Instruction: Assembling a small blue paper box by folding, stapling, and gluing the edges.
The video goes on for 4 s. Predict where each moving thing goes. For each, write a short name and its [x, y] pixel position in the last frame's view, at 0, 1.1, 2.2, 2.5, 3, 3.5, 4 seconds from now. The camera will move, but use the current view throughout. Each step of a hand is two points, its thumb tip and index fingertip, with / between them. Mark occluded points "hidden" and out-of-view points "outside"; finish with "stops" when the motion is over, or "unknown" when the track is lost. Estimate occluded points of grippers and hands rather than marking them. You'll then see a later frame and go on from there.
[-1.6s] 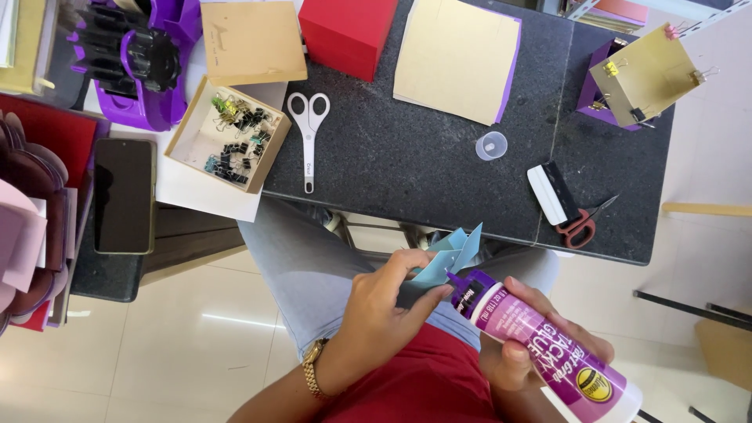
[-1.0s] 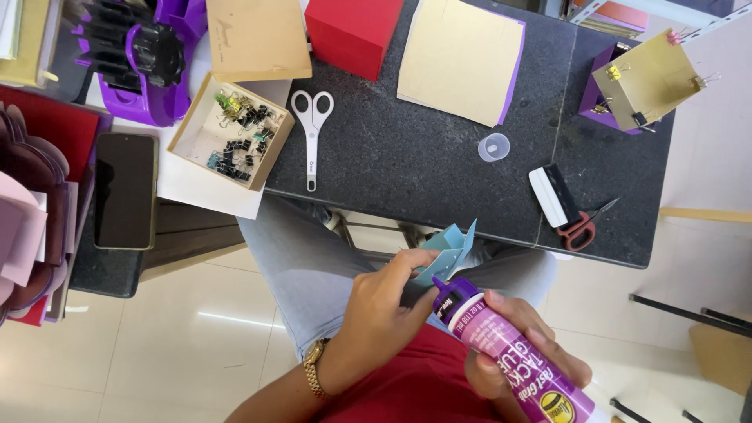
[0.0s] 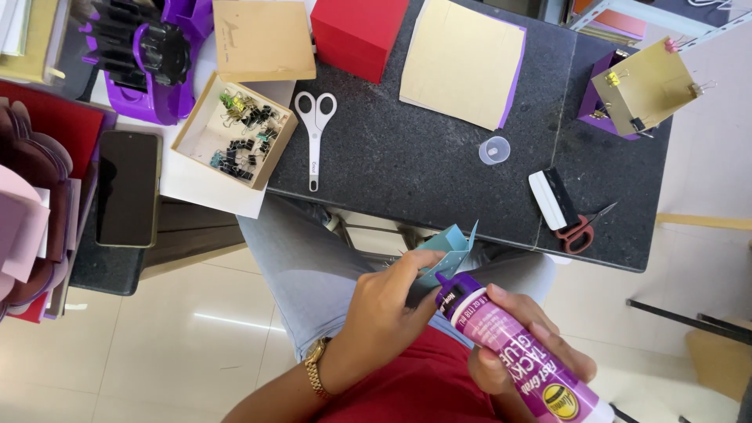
small blue paper box: [447, 255] [447, 253] [428, 254] [429, 252] [434, 252] [444, 269] [436, 271]
purple tacky glue bottle: [521, 350] [535, 352] [551, 141] [529, 142] stops
left hand: [445, 288]/[440, 258] [449, 287]/[441, 265] [436, 285]/[417, 263] [437, 282]/[418, 262] [440, 285]/[422, 261] [456, 295]/[438, 246] [449, 299]/[457, 254]
right hand: [483, 353]/[545, 339] [496, 355]/[561, 343] [536, 130]/[561, 133] [501, 139]/[539, 131] [520, 236]/[515, 214] [483, 258]/[487, 247] [463, 267]/[447, 257]

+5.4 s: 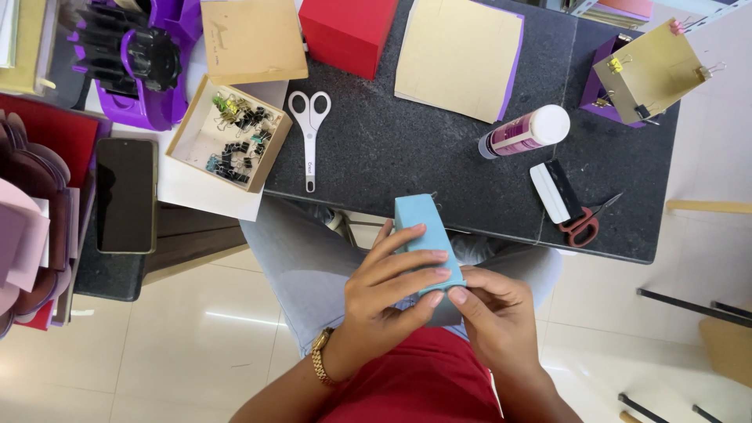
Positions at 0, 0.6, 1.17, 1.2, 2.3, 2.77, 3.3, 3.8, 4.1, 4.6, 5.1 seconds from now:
small blue paper box: [427, 247] [435, 267] [433, 265] [433, 265] [429, 261] [421, 264] [410, 270] [403, 271] [378, 266] [157, 297] [142, 288]
left hand: [440, 290]/[446, 276] [441, 285]/[451, 276] [441, 292]/[445, 283] [442, 292]/[445, 284] [436, 294]/[442, 273] [434, 332]/[420, 236] [428, 339]/[425, 300] [419, 338]/[416, 305] [394, 333]/[391, 300] [112, 368]/[113, 316] [104, 353]/[101, 303]
right hand: [452, 292]/[444, 279] [452, 288]/[447, 280] [456, 292]/[449, 287] [458, 292]/[449, 287] [453, 295]/[444, 290] [452, 320]/[443, 323] [445, 333]/[434, 331] [439, 335]/[428, 333] [425, 343]/[415, 301] [232, 151]/[220, 144] [235, 164]/[225, 160]

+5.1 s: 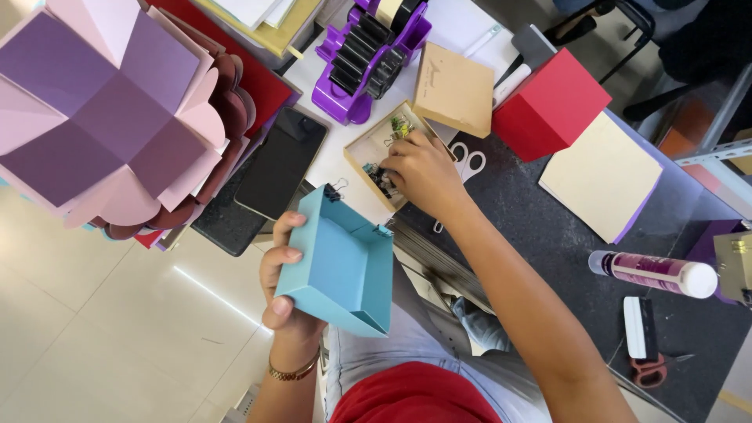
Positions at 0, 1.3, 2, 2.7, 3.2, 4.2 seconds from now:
small blue paper box: [338, 263] [574, 351] [592, 361] [563, 357] [543, 343] [614, 349]
black binder clip: hidden outside outside [524, 376] [531, 293] [675, 337]
left hand: [288, 308]/[299, 261] outside/[582, 395] outside/[601, 412] [494, 359]/[542, 267] [510, 284]/[549, 259] [601, 359]/[585, 289]
right hand: [393, 176]/[387, 169] outside/[617, 421] outside outside/[545, 398] [535, 399]/[548, 398] [587, 349]/[581, 338]

